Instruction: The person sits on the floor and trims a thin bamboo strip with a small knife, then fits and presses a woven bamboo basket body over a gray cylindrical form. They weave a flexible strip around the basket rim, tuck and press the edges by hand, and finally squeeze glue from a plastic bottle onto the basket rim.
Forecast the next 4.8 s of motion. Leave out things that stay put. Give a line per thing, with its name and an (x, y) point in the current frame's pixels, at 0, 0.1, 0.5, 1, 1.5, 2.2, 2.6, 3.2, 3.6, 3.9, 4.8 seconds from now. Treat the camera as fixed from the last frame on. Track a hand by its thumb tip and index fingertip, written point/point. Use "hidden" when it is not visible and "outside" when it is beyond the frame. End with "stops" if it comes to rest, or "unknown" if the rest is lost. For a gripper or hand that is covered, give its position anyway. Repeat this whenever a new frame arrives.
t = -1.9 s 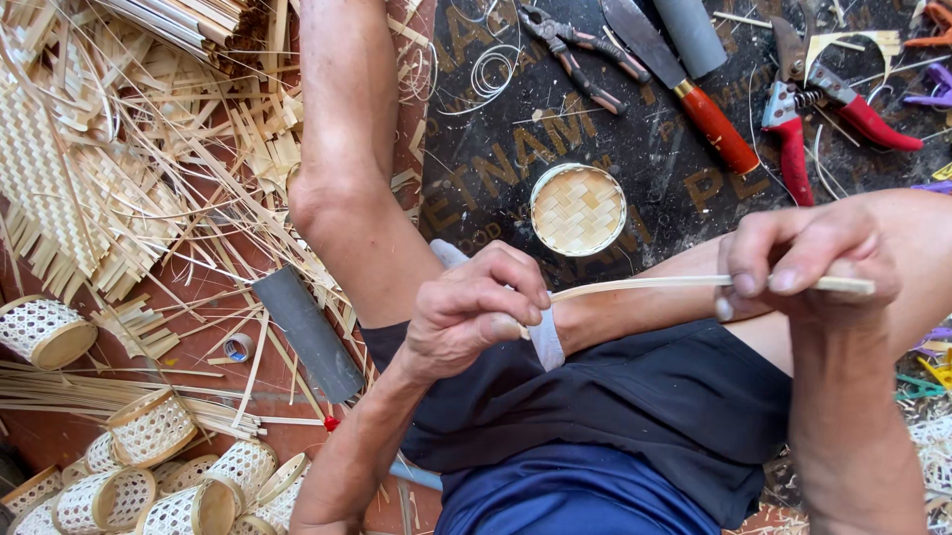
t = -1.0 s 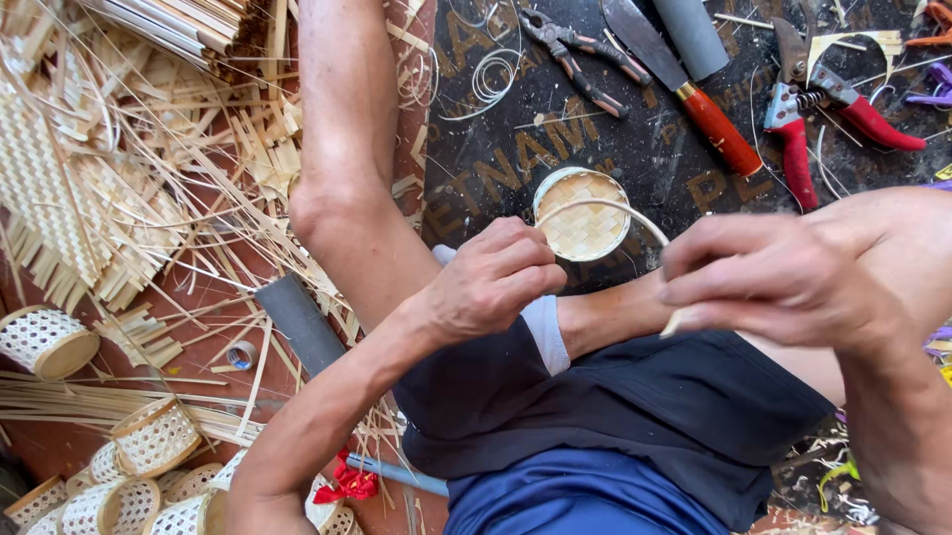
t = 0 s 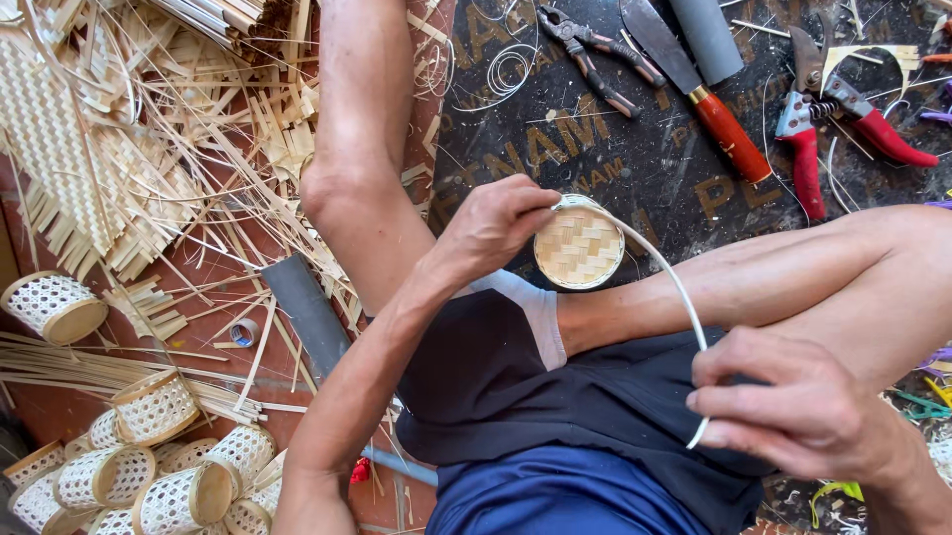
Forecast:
thin bamboo strip: (662, 262) (675, 283) (662, 273) (658, 259) (647, 261) (669, 261) (682, 242) hidden hidden hidden hidden
small woven bamboo basket: (579, 244) (579, 244) (579, 244) (579, 244) (602, 249) (629, 247) (643, 237) (630, 216) stops
left hand: (552, 215)/(559, 197) (539, 213)/(549, 196) (543, 218)/(553, 203) (557, 233)/(563, 214) (563, 240)/(577, 212) (591, 241)/(578, 242) (603, 244)/(586, 235) (603, 243)/(597, 224) (605, 253)/(600, 236) (586, 279)/(595, 262) (585, 283)/(607, 263)
right hand: (713, 442)/(709, 404) (702, 453)/(699, 417) (695, 424)/(699, 402) (652, 400)/(649, 378) (605, 380)/(607, 359) (608, 341)/(615, 328) (613, 287)/(624, 282) (618, 278)/(619, 271) (604, 277)/(621, 283) (608, 279)/(624, 280) (638, 289)/(641, 287)

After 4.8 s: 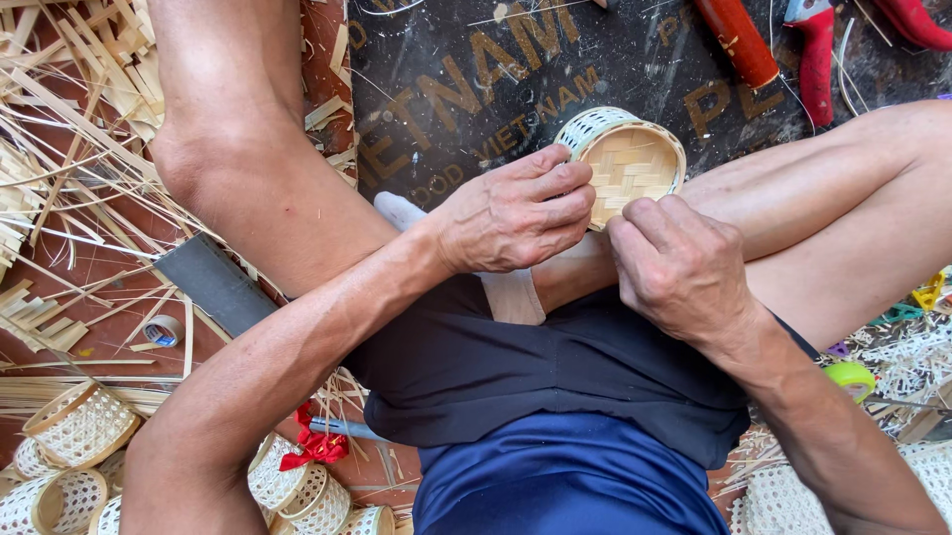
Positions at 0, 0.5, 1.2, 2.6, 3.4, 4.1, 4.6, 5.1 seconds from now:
small woven bamboo basket: (623, 166) (623, 160) (617, 170) (603, 174) (604, 169) (608, 171) (611, 165) (611, 163)
left hand: (558, 238)/(583, 211) (563, 234)/(563, 218) (559, 249)/(582, 226) (558, 229)/(566, 208) (586, 232)/(583, 218) (583, 231)/(582, 227) (593, 229)/(598, 226) (614, 232)/(602, 235)
right hand: (621, 238)/(625, 238) (637, 243)/(622, 223) (615, 234)/(618, 225) (626, 224)/(625, 209) (647, 220)/(645, 207) (645, 228)/(664, 224) (663, 216)/(665, 202) (658, 227)/(661, 214)

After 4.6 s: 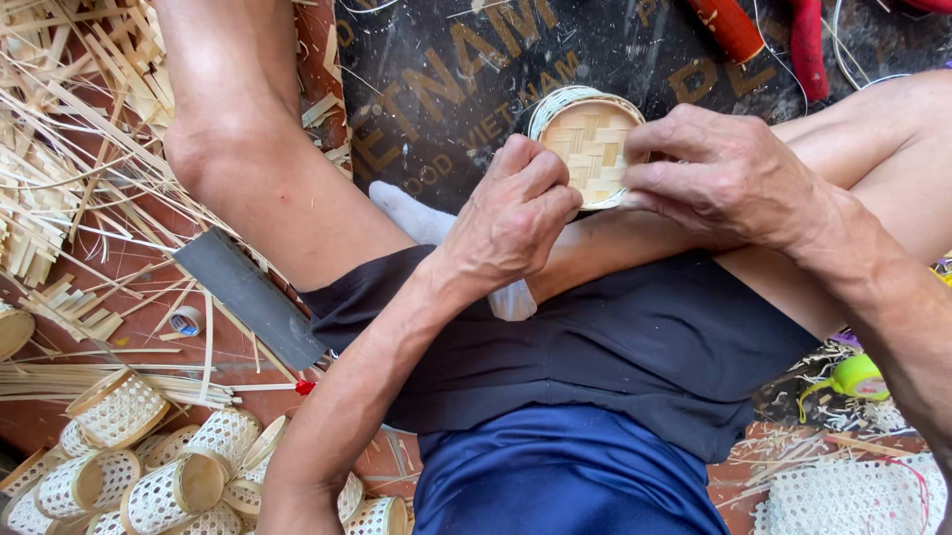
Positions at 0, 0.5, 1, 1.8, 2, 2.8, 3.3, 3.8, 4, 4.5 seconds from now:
small woven bamboo basket: (586, 146) (590, 143) (588, 140) (585, 132) (590, 133) (586, 132) (573, 166) (576, 170) (579, 172) (583, 176)
left hand: (569, 209)/(572, 206) (590, 211)/(576, 213) (580, 202)/(583, 194) (602, 192)/(603, 182) (601, 186)/(599, 185) (597, 204)/(583, 175) (561, 125)/(561, 112) (564, 140)/(562, 128) stops
right hand: (637, 193)/(637, 178) (638, 206)/(637, 193) (614, 186)/(639, 191) (629, 185)/(630, 169) (652, 163)/(645, 138) (618, 157)/(650, 111) (592, 143)/(607, 129) (585, 157)/(605, 139) (586, 158)/(607, 143) (596, 148)/(606, 116)

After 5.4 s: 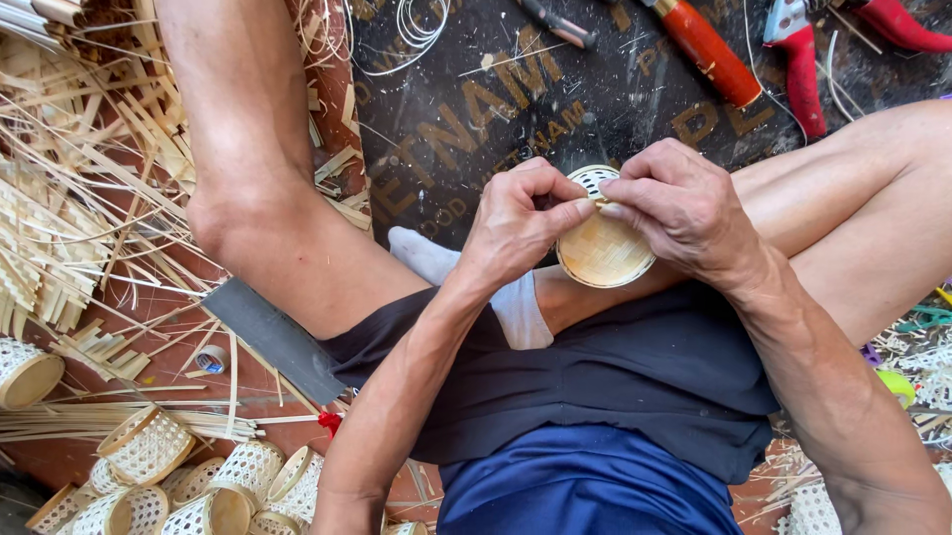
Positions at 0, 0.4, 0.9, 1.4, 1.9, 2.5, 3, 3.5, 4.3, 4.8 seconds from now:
small woven bamboo basket: (604, 230) (599, 232) (603, 228) (604, 229) (587, 205) (561, 201) (569, 194) (570, 203) (594, 228) (585, 232)
long gray plastic pipe: outside outside outside outside outside outside outside outside (657, 375) (633, 369)
left hand: (591, 206)/(583, 197) (562, 247)/(574, 202) (564, 248)/(566, 205) (567, 249)/(568, 204) (551, 248)/(516, 173) (531, 215)/(522, 171) (547, 221)/(521, 180) (575, 275)/(527, 157) (602, 284)/(565, 181) (603, 283)/(540, 198)
right hand: (609, 209)/(610, 186) (619, 205)/(615, 191) (659, 185)/(647, 168) (648, 216)/(645, 205) (647, 203)/(644, 168) (604, 187)/(605, 165) (652, 53)/(667, 30) (941, 54)/outside (758, 458)/(719, 371) (724, 425)/(685, 376)

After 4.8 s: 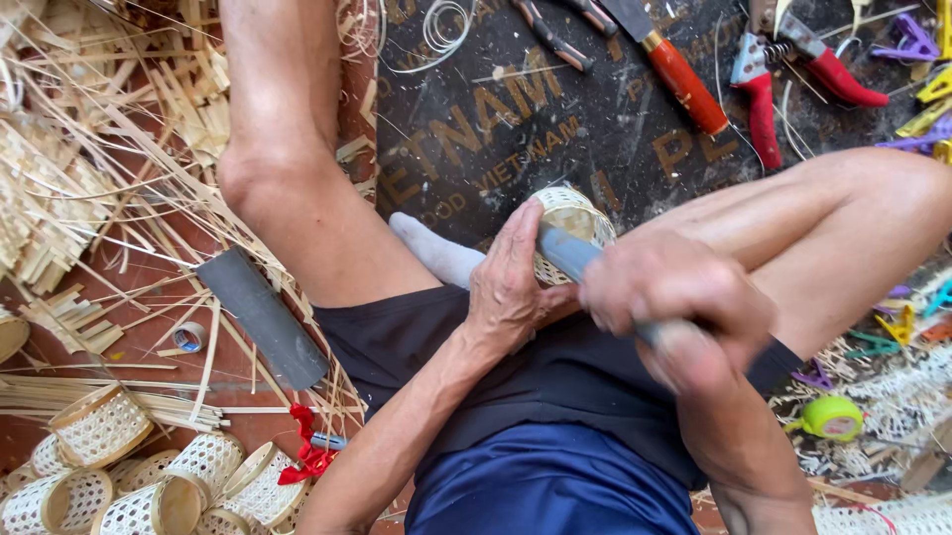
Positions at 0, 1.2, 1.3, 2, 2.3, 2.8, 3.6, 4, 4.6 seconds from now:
small woven bamboo basket: (570, 235) (570, 248) (576, 247) (581, 246) (583, 244) (583, 239) (588, 236) (591, 238) (584, 233)
long gray plastic pipe: (607, 282) (692, 337) (689, 343) (635, 297) (628, 306) (670, 329) (693, 306) (666, 291) (755, 325)
left hand: (583, 285)/(533, 199) (563, 224)/(598, 185) (568, 227)/(581, 184) (569, 220)/(576, 194) (581, 216)/(588, 190) (558, 223)/(562, 199) (576, 215)/(577, 203) (579, 213)/(576, 195) (554, 222)/(547, 187)
right hand: (678, 348)/(649, 320) (834, 480)/(781, 414) (819, 496)/(778, 436) (729, 379)/(682, 348) (734, 385)/(672, 346) (802, 466)/(754, 405) (807, 411)/(769, 356) (758, 396)/(707, 355) (888, 519)/(852, 434)

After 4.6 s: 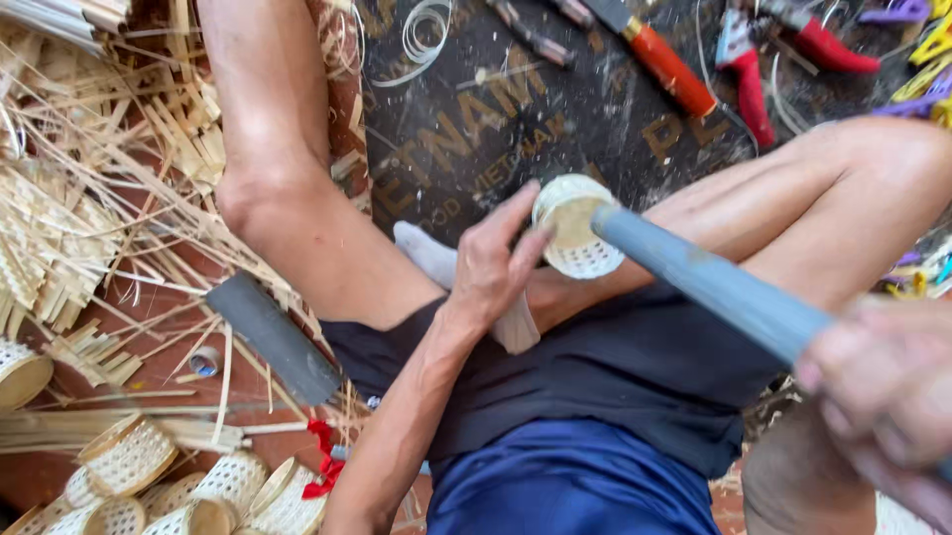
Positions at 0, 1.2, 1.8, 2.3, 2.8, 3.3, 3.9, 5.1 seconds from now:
small woven bamboo basket: (579, 226) (577, 233) (579, 231) (583, 227) (559, 222) (552, 206) (546, 191) (529, 113)
long gray plastic pipe: (751, 305) (643, 317) (661, 306) (628, 301) (823, 81) outside outside outside
left hand: (548, 217)/(538, 183) (573, 208)/(562, 199) (582, 204)/(563, 204) (558, 204)/(567, 192) (533, 223)/(524, 196) (506, 214)/(501, 190) (501, 196)/(505, 177) (487, 134)/(475, 109)
right hand: (899, 488)/(859, 405) (764, 382)/(706, 331) (753, 410)/(736, 356) (749, 375)/(687, 327) outside/(923, 225) outside (584, 174)/(579, 165) (583, 104)/(576, 90)

